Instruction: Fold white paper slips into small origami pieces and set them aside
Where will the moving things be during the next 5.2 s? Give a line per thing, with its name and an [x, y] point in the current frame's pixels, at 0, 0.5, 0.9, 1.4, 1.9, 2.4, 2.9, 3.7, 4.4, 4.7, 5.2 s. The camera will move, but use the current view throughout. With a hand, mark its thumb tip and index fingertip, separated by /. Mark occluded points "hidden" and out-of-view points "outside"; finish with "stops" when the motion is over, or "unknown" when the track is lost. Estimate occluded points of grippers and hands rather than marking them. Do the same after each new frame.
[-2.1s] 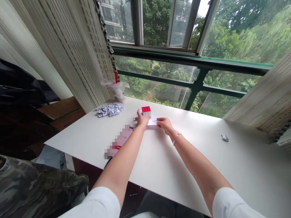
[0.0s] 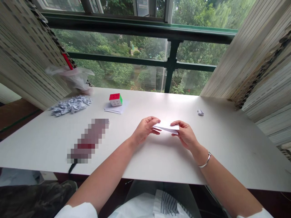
white paper slip: [166, 128] [166, 128] [166, 128] [167, 132] [167, 136] [167, 138] [165, 135] [164, 133] [164, 143] [164, 140] [159, 131]
left hand: [158, 121]/[160, 123] [162, 126]/[159, 115] [162, 123]/[160, 119] [163, 126]/[163, 121] [165, 127]/[163, 123] [165, 126]/[164, 124] [164, 125]/[162, 123] [162, 123]/[160, 121] [166, 133]/[165, 134] [165, 130]/[163, 130] [160, 122]/[157, 124]
right hand: [173, 128]/[171, 125] [169, 127]/[168, 129] [168, 127]/[169, 129] [167, 127]/[167, 128] [170, 126]/[171, 129] [169, 126]/[170, 129] [168, 126]/[167, 130] [166, 130]/[167, 135] [163, 136]/[166, 141] [163, 134]/[165, 139] [167, 131]/[168, 135]

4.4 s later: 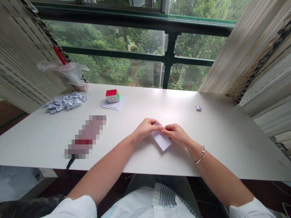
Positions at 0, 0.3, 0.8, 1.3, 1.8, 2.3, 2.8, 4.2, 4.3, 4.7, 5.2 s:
white paper slip: [161, 137] [161, 135] [157, 126] [163, 124] [162, 130] [165, 126] [163, 122] [166, 121] stops
left hand: [164, 128]/[162, 129] [163, 125]/[161, 126] [157, 118]/[155, 120] [158, 119]/[156, 120] [162, 125]/[161, 126] [163, 126]/[160, 127] [162, 121]/[160, 122] [165, 125]/[163, 120] [164, 124]/[162, 119] [163, 121]/[161, 118] [161, 120]/[160, 118]
right hand: [160, 131]/[163, 136] [161, 129]/[163, 134] [164, 126]/[166, 130] [172, 118]/[172, 121] [168, 121]/[169, 124] [169, 120]/[170, 122] [166, 123]/[167, 122] [168, 121]/[168, 117] [168, 121]/[168, 117] [167, 123]/[167, 117] [166, 124]/[166, 118]

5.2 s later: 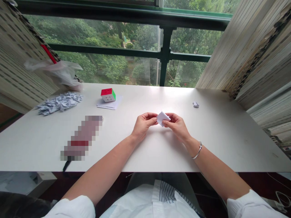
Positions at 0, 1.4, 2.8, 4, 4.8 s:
white paper slip: [162, 118] [161, 122] [155, 131] [159, 128] [160, 121]
left hand: [158, 118]/[157, 116] [159, 117]/[158, 118] [162, 123]/[160, 125] [159, 120]/[157, 123] [156, 115]/[159, 113]
right hand: [163, 122]/[163, 116] [165, 117]/[162, 118] [158, 127]/[160, 131] [163, 121]/[165, 125] [161, 128]/[160, 119]

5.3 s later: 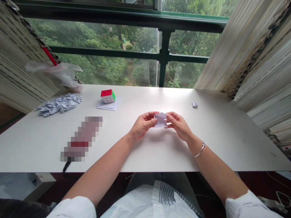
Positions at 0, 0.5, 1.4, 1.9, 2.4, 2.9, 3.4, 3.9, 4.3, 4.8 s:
white paper slip: [161, 121] [160, 123] [159, 128] [158, 129] [160, 128] [161, 128] [163, 129] [163, 129] [160, 121] [157, 115]
left hand: [158, 120]/[159, 114] [160, 121]/[160, 120] [159, 122]/[158, 121] [160, 122]/[157, 121] [159, 123]/[158, 122] [161, 123]/[159, 122] [162, 124]/[161, 125] [162, 125]/[160, 127] [159, 120]/[156, 122] [156, 118]/[152, 117]
right hand: [167, 116]/[165, 118] [164, 118]/[166, 120] [168, 121]/[167, 121] [164, 121]/[165, 120] [163, 122]/[164, 116] [162, 122]/[164, 112] [162, 123]/[164, 115] [163, 120]/[163, 123] [173, 114]/[170, 112] [162, 124]/[160, 122]

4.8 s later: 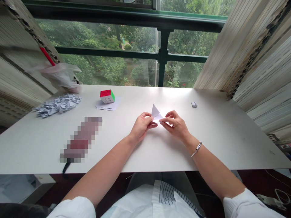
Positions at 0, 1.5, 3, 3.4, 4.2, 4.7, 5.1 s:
white paper slip: [156, 115] [162, 124] [163, 128] [161, 127] [159, 126] [160, 128] [160, 129]
left hand: [155, 118]/[152, 117] [160, 124]/[160, 117] [161, 125]/[163, 124] [161, 123]/[163, 118] [160, 121]/[160, 118] [160, 122]/[161, 121] [161, 123]/[162, 121]
right hand: [162, 124]/[159, 122] [163, 119]/[163, 119] [164, 119]/[166, 120] [165, 122]/[161, 119] [164, 119]/[161, 117] [163, 121]/[163, 122] [163, 121]/[164, 122]

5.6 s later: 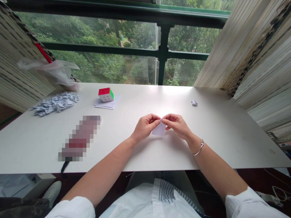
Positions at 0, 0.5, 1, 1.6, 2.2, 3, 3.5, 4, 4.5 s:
right hand: [163, 120]/[163, 122] [163, 121]/[164, 122] [163, 123]/[164, 123] [164, 120]/[164, 122] [162, 120]/[165, 123] [163, 122]/[162, 124] [163, 122]/[162, 121] [164, 123]/[165, 120] [163, 127]/[164, 124]

